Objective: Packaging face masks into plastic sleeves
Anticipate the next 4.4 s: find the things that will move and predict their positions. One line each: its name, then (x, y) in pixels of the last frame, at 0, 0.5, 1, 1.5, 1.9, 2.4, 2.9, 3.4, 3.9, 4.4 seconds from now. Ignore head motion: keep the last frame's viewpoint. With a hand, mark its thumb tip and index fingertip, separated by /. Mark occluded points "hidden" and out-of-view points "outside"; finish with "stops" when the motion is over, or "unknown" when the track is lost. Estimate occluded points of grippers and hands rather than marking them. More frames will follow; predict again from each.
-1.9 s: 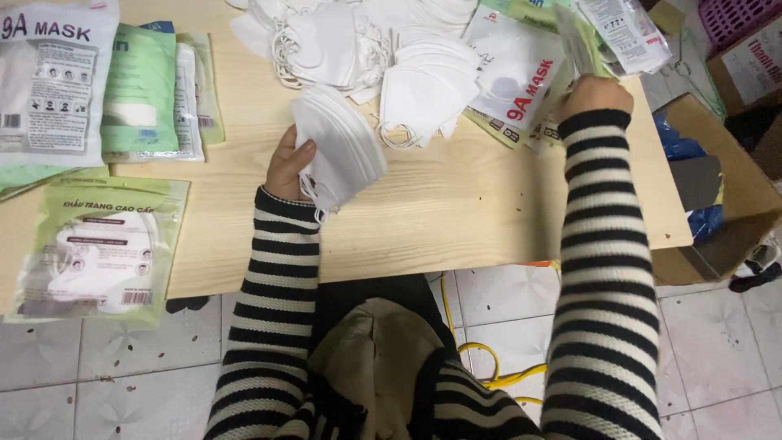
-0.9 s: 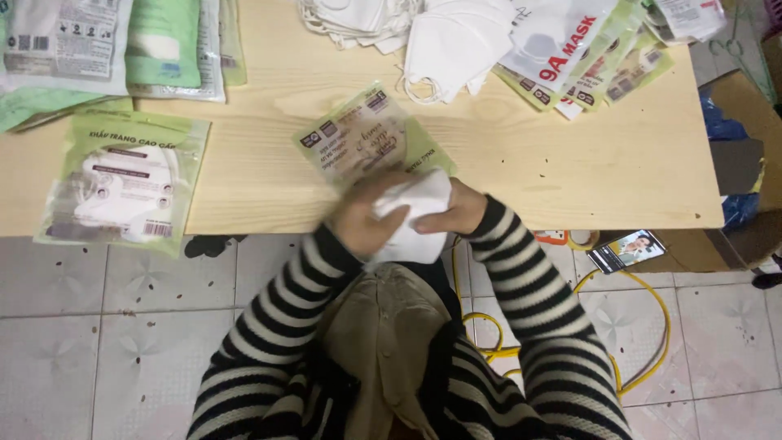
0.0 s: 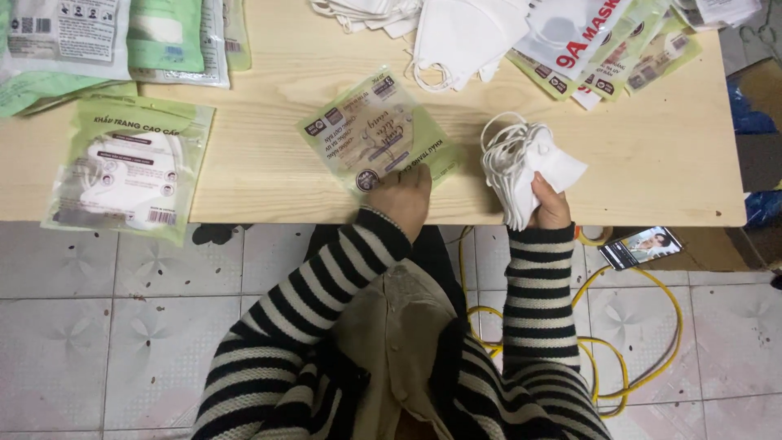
stack of white masks: (530, 169) (523, 170) (422, 186) (426, 169) (418, 172) (391, 154) (386, 150) (378, 156) (293, 196) (111, 173)
light green plastic mask sleeve: (380, 138) (375, 132) (357, 146) (371, 125) (369, 134) (373, 130) (380, 127) (387, 160) (307, 184) (109, 168)
left hand: (420, 194)/(423, 167) (400, 181)/(400, 169) (395, 165)/(394, 156) (395, 189)/(394, 151) (406, 194)/(415, 154) (439, 192)/(429, 149) (424, 191)/(441, 168) (435, 215)/(428, 168) (271, 195)/(253, 200) (82, 187)/outside
right hand: (532, 172)/(536, 147) (527, 174)/(529, 146) (420, 189)/(424, 163) (429, 165)/(431, 151) (424, 174)/(429, 149) (420, 162)/(424, 149) (443, 185)/(445, 168) (408, 160)/(408, 139) (380, 166)/(376, 141) (426, 144)/(418, 133)

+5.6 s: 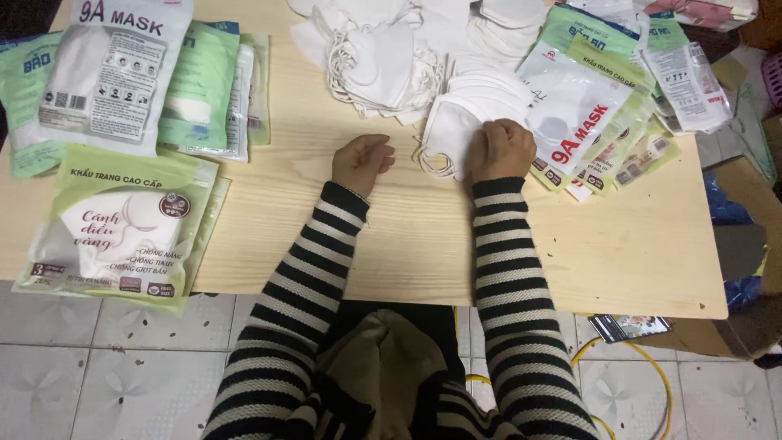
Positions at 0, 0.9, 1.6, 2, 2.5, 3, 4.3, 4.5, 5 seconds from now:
white folded face mask: (455, 134) (408, 182) (408, 182) (410, 184) (409, 186) (407, 185) (395, 183) stops
white folded face mask: hidden (452, 130) (452, 130) (452, 130) (450, 131) (449, 129) (412, 176) stops
left hand: (385, 146)/(389, 138) (389, 153)/(397, 146) (388, 154)/(393, 151) stops
right hand: (482, 133)/(485, 129) (467, 129)/(488, 109) (463, 149)/(479, 127) (467, 147)/(485, 124) (468, 144)/(483, 129) (468, 143)/(476, 139) (433, 156)/(437, 153) (430, 156)/(436, 152) (467, 138)/(477, 134)

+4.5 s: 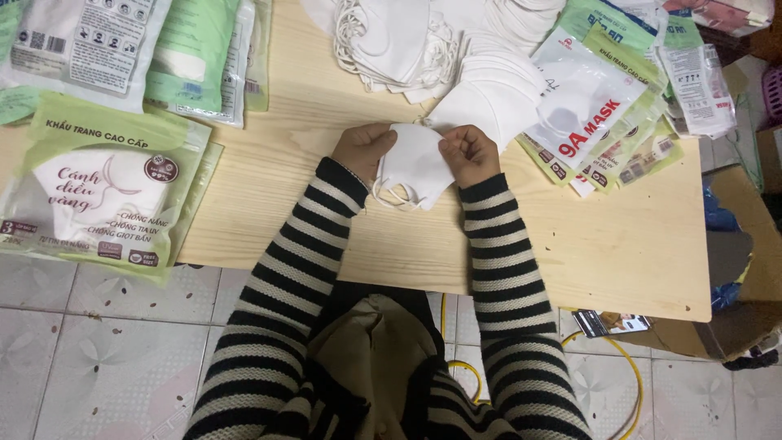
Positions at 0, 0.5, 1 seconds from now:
white folded face mask: (418, 161) (418, 163) (396, 157)
white folded face mask: (464, 112) (454, 119) (439, 163)
right hand: (438, 140)/(444, 136) (476, 125)/(487, 121) (452, 138)/(463, 128)

